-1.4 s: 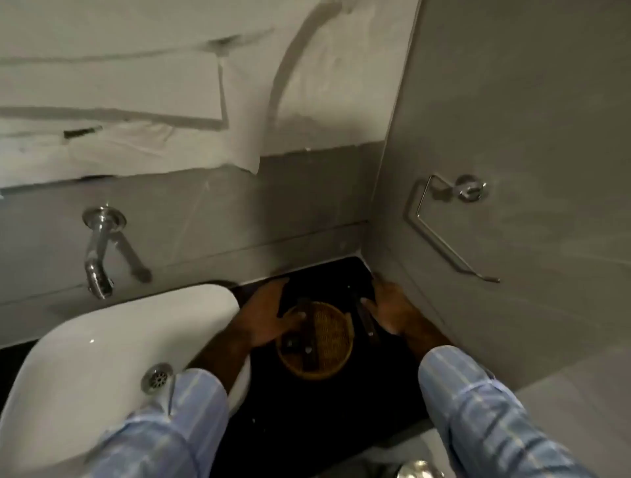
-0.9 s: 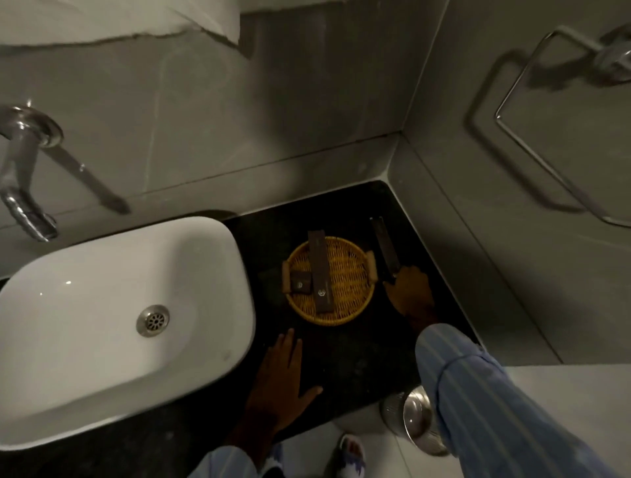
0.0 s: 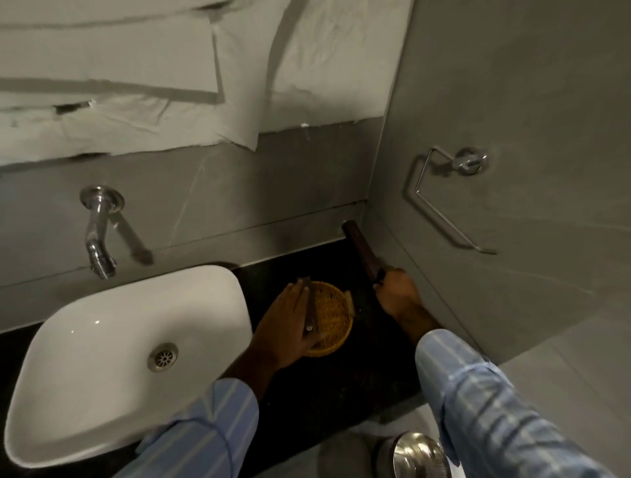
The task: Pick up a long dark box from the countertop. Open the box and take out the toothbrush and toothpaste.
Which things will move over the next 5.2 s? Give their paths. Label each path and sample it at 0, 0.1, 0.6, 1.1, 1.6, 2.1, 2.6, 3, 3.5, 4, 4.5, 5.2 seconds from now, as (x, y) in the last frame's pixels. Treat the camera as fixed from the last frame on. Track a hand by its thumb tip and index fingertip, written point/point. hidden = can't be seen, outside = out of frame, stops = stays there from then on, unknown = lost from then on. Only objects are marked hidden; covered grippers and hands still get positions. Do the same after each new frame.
long dark brown box: (364, 253) (363, 244) (352, 195) (349, 191) (348, 195) (341, 186) (348, 170) (336, 129) (337, 130) (350, 125) (380, 89) (396, 186)
small red and blue toothpaste tube: hidden hidden hidden hidden hidden hidden hidden hidden hidden hidden (319, 197) (314, 243)
left hand: (326, 332)/(306, 285) (325, 309)/(303, 262) (302, 152)/(289, 142) (301, 153)/(308, 161) (294, 169)/(302, 172) (305, 169)/(302, 169) (289, 178)/(289, 174) (284, 174)/(296, 180) (295, 175)/(308, 181) (318, 191)/(323, 195) (316, 202)/(322, 206) (317, 247)/(319, 245)
right hand: (377, 283)/(385, 277) (377, 275)/(387, 267) (379, 235)/(379, 219) (382, 225)/(380, 206) (388, 222)/(380, 210) (358, 188)/(353, 191) (347, 170)/(343, 166) (336, 128)/(335, 128) (338, 122)/(342, 125) (339, 136)/(346, 131) (371, 102)/(385, 94) (396, 195)/(395, 196)

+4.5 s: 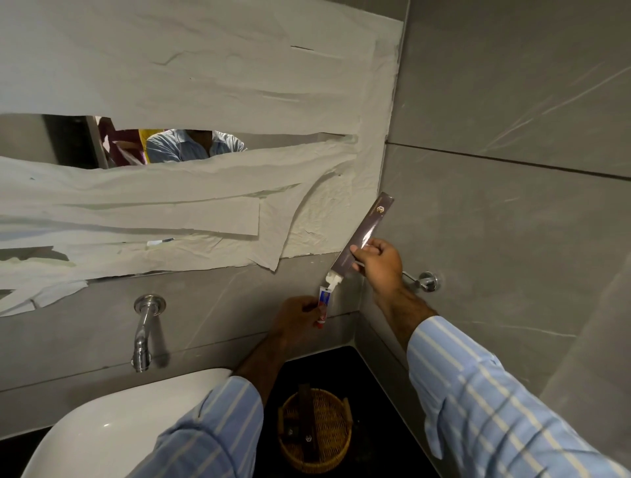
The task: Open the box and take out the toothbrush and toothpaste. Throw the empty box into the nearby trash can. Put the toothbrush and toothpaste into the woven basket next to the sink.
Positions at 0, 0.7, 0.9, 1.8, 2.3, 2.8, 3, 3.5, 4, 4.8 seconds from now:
long dark brown box: (362, 236) (379, 298) (381, 350) outside outside outside outside outside hidden hidden
white toothbrush: hidden (323, 320) (336, 354) outside outside outside outside (384, 433) (349, 395) (337, 404)
small red and blue toothpaste tube: (323, 305) (319, 340) (331, 370) outside outside outside outside (361, 408) (320, 394) (322, 401)
left hand: (322, 308)/(325, 311) (321, 344)/(323, 341) (334, 376)/(337, 379) outside outside outside outside (354, 407)/(348, 398) (320, 385)/(319, 376) (323, 392)/(323, 388)
right hand: (356, 247)/(364, 241) (376, 304)/(376, 304) (382, 356)/(382, 358) outside outside outside outside (384, 431)/(384, 426) (349, 390)/(350, 385) (339, 396)/(341, 402)

